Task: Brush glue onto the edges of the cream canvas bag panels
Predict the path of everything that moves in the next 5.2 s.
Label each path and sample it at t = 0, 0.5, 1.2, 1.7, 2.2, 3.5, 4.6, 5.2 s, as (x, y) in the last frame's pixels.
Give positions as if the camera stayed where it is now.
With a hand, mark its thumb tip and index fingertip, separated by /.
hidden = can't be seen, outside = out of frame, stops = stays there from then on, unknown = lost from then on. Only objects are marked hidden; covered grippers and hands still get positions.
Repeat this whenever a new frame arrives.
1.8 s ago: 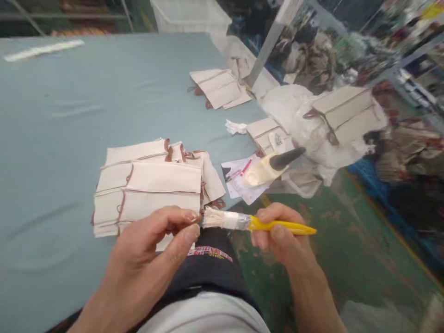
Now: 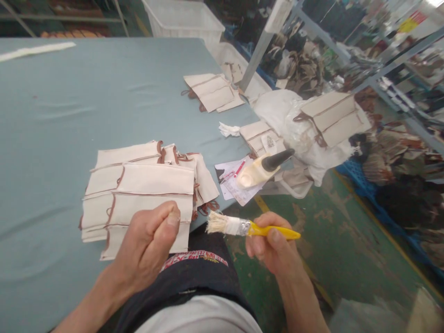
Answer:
yellow-handled glue brush: (255, 229) (257, 231) (261, 226) (263, 226) (267, 226) (279, 237) (302, 253) (303, 251)
left hand: (176, 212)/(164, 242) (195, 231)/(198, 241) (196, 230)/(198, 252) (212, 229)/(217, 234) (219, 237)/(223, 245) (157, 208)/(151, 229) unknown
right hand: (271, 230)/(254, 228) (271, 241)/(260, 237) (287, 217)/(267, 231) (273, 217)/(266, 231) (281, 227)/(274, 228) (295, 241)/(279, 231) (309, 247)/(300, 252) (310, 242)/(297, 246)

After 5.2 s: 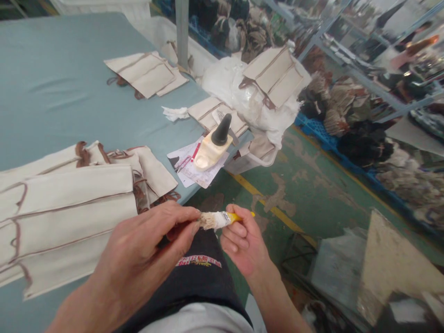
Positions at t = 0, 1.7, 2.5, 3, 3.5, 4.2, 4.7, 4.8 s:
yellow-handled glue brush: (231, 217) (249, 231) (246, 230) (243, 229) (246, 224) (246, 233) (255, 237) (257, 239)
left hand: (195, 221)/(201, 225) (176, 242)/(167, 287) (215, 242)/(224, 237) (201, 225)/(205, 240) unknown
right hand: (233, 207)/(230, 214) (252, 217)/(251, 230) (247, 220)/(243, 225) (247, 219)/(242, 227) (248, 216)/(250, 222) (244, 218)/(246, 230) (263, 223)/(257, 235) (269, 224)/(260, 237)

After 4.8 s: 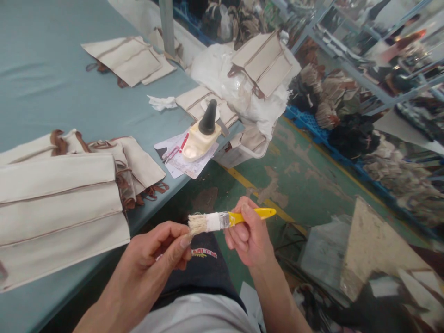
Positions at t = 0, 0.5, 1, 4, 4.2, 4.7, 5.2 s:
yellow-handled glue brush: (233, 218) (238, 220) (234, 212) (199, 204) (164, 197) (28, 169) outside
cream canvas bag with brown trim: (57, 215) (57, 215) (57, 215) (82, 223) (77, 223) outside outside
left hand: (190, 235)/(187, 257) (179, 235)/(176, 245) (183, 220)/(180, 231) (10, 193)/(9, 197) (9, 192)/(9, 196) outside outside
right hand: (243, 202)/(238, 217) (247, 208)/(239, 221) (241, 202)/(237, 213) (188, 203)/(194, 201) (148, 200)/(158, 193) outside/(10, 178) outside

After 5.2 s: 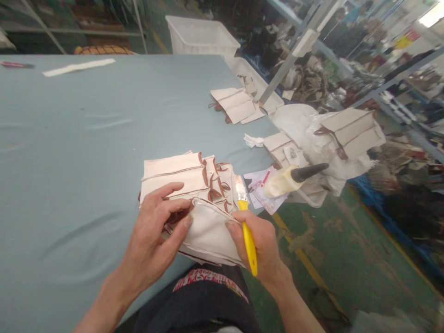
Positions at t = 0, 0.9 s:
yellow-handled glue brush: (245, 219) (258, 221)
left hand: (182, 215)/(191, 209) (181, 232)/(188, 212)
right hand: (229, 221)/(228, 227) (248, 219)/(246, 230)

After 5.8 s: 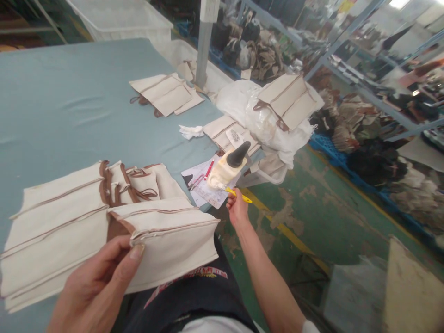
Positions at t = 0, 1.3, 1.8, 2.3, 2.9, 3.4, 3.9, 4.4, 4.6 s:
yellow-handled glue brush: (232, 192) (135, 307) (118, 331) (143, 311) (164, 272) (181, 234) (135, 291) (128, 292) (136, 286)
cream canvas bag with brown trim: hidden (88, 262) (94, 258) (97, 259) (104, 254) (125, 267) (102, 285) (100, 292) (96, 297)
right hand: (238, 185)/(233, 190) (157, 294)/(150, 302) outside (149, 305)/(150, 309) (172, 260)/(173, 271) (188, 222)/(187, 232) (138, 291)/(137, 294) (133, 296)/(133, 298) (139, 281)/(139, 286)

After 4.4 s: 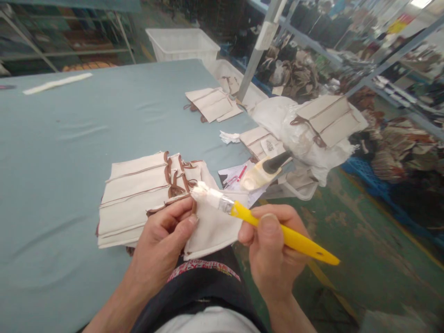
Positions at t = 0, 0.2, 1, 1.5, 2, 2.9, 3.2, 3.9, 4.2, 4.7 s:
yellow-handled glue brush: (250, 216) (249, 217) (227, 183) (244, 173) (267, 184) (253, 222) (244, 223) (254, 222) (272, 199) (248, 211)
cream canvas bag with brown trim: (207, 226) (206, 228) (200, 226) (215, 206) (212, 214) (211, 223) (204, 214) (211, 205) (217, 208) (216, 206)
left hand: (209, 224)/(204, 204) (208, 223)/(200, 206) (194, 215)/(195, 205) (191, 228)/(196, 223) (196, 229)/(202, 243) (192, 233)/(207, 240) (192, 231)/(205, 239) (203, 224)/(212, 233) (207, 213)/(208, 218) (218, 207)/(211, 206)
right hand: (260, 216)/(248, 223) (256, 212)/(246, 220) (226, 180)/(222, 179) (247, 165)/(242, 172) (272, 178)/(262, 184) (255, 217)/(243, 226) (250, 216)/(239, 226) (264, 205)/(252, 221) (287, 186)/(271, 199) (255, 218)/(246, 213)

